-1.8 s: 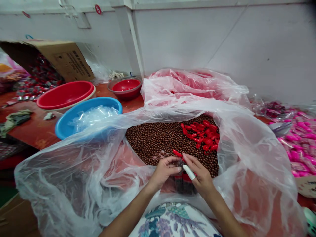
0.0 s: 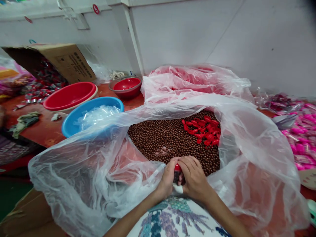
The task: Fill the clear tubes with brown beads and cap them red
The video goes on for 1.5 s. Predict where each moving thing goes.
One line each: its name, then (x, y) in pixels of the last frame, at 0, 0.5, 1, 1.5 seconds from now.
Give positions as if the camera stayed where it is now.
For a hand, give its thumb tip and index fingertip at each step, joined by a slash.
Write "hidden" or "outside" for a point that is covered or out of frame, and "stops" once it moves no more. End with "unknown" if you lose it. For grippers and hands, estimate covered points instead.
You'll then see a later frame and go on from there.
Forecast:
bunch of red-capped filled tubes: (186, 177) (188, 176) (189, 183) (146, 187)
left hand: (178, 160)/(185, 161) (182, 173)/(179, 169) (194, 200)/(191, 174) (149, 186)/(149, 168)
right hand: (181, 179)/(175, 163) (210, 181)/(204, 170) (194, 188)/(190, 172) (161, 179)/(150, 161)

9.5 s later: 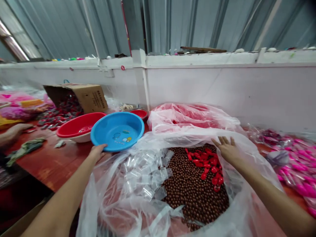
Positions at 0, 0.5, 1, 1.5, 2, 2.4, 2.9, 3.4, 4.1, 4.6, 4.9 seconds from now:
clear tube: hidden hidden hidden hidden (181, 195) (182, 185) (187, 179) (189, 183) (189, 198) (191, 205) (191, 209)
red cap: hidden hidden hidden hidden hidden hidden (204, 171) (211, 178) (198, 183) (199, 188) (193, 196)
left hand: (108, 140)/(108, 141) (123, 141)/(119, 135) (165, 188)/(164, 168) (179, 185)/(179, 184) (186, 196)/(181, 186) (186, 185)/(180, 181) (188, 184)/(183, 176) (190, 184)/(188, 176) (190, 199)/(191, 189) (192, 208)/(192, 194) (193, 212)/(192, 195)
right hand: (225, 147)/(213, 140) (207, 175)/(192, 168) (182, 181)/(177, 172) (202, 198)/(192, 185) (204, 200)/(194, 190) (209, 171)/(208, 163) (207, 175)/(203, 165) (214, 182)/(210, 174) (203, 187)/(197, 177) (205, 196)/(197, 183) (201, 206)/(193, 192)

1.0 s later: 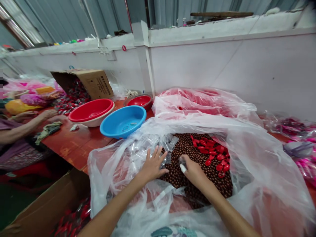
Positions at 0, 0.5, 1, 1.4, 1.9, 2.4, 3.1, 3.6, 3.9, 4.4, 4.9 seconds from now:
clear tube: hidden hidden (183, 178) (184, 170) (189, 165) (191, 168) (190, 182) (191, 187) (191, 190) (192, 187) (189, 192)
red cap: hidden hidden hidden hidden (207, 158) (214, 165) (200, 168) (200, 172) (193, 179) (194, 177) (191, 182)
left hand: (168, 171)/(167, 153) (181, 169)/(181, 169) (187, 179)/(183, 170) (188, 170)/(182, 166) (191, 168)/(186, 162) (192, 170)/(190, 162) (192, 183)/(193, 173) (192, 191)/(194, 179) (194, 194)/(193, 179) (193, 187)/(194, 175) (188, 175)/(194, 174)
right hand: (184, 166)/(179, 157) (204, 182)/(195, 170) (206, 184)/(196, 174) (213, 158)/(213, 150) (211, 161)/(207, 152) (217, 169)/(214, 161) (205, 173)/(200, 163) (207, 181)/(200, 169) (202, 189)/(194, 177) (195, 192)/(193, 173) (189, 199)/(190, 178)

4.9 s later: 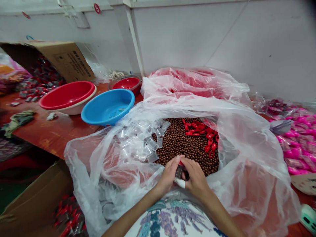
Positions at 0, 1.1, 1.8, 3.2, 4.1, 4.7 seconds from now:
clear tube: (180, 172) (180, 180) (183, 177) (180, 182) stops
red cap: (181, 163) (182, 172) (187, 168) (181, 173) stops
clear tube: hidden hidden hidden (170, 148) (179, 146) (181, 146)
left hand: (179, 157)/(185, 155) (181, 164)/(186, 161) (185, 162)/(186, 156) (172, 152)/(175, 148) (183, 151)/(184, 142) (184, 152)/(182, 141)
right hand: (179, 178)/(181, 160) (184, 183)/(180, 169) (185, 181)/(186, 168) (200, 143)/(192, 134) (204, 154)/(202, 146) (206, 160)/(205, 148)

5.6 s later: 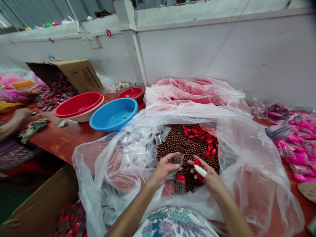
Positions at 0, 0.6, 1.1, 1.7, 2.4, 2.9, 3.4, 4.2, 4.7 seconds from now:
clear tube: (178, 160) (181, 167) (181, 170) (179, 174) (178, 174) (178, 173) (180, 176) (182, 177) (180, 180)
red cap: (197, 163) (185, 161) (185, 164) (182, 166) (180, 164) (181, 164) (180, 167) (183, 167) (182, 172)
left hand: (180, 165)/(180, 154) (184, 173)/(185, 162) (184, 174)/(187, 164) (180, 162)/(186, 163) (175, 157)/(184, 168) (179, 159)/(184, 167) unknown
right hand: (195, 166)/(193, 155) (193, 172)/(185, 158) (194, 173)/(185, 162) (183, 180)/(181, 162) (178, 185)/(180, 160) (179, 180)/(180, 159) (182, 180)/(180, 162) (180, 183)/(183, 162) (180, 186)/(181, 166)

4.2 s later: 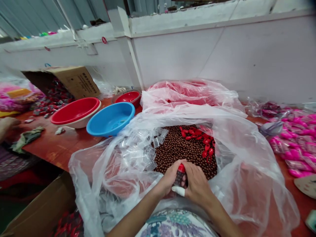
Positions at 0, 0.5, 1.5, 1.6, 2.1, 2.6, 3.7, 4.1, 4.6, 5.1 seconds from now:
clear tube: (180, 178) (179, 182) (184, 190) stops
red cap: (182, 169) (180, 173) (186, 180) stops
clear tube: hidden hidden hidden (158, 139) (174, 159) (184, 155) (183, 162) (184, 166) (184, 169) (184, 171)
red cap: hidden hidden hidden hidden (195, 158) (202, 170) (197, 156) (187, 158) (188, 161) (187, 163)
left hand: (180, 160)/(186, 160) (182, 165)/(190, 168) unknown
right hand: (178, 184)/(181, 163) (179, 188)/(179, 168) (195, 140)/(189, 134) (193, 140)/(189, 136) (196, 160)/(196, 156) (206, 174)/(199, 169) (197, 163)/(195, 152) (195, 167)/(186, 154) (195, 168)/(187, 158) (194, 170)/(186, 160)

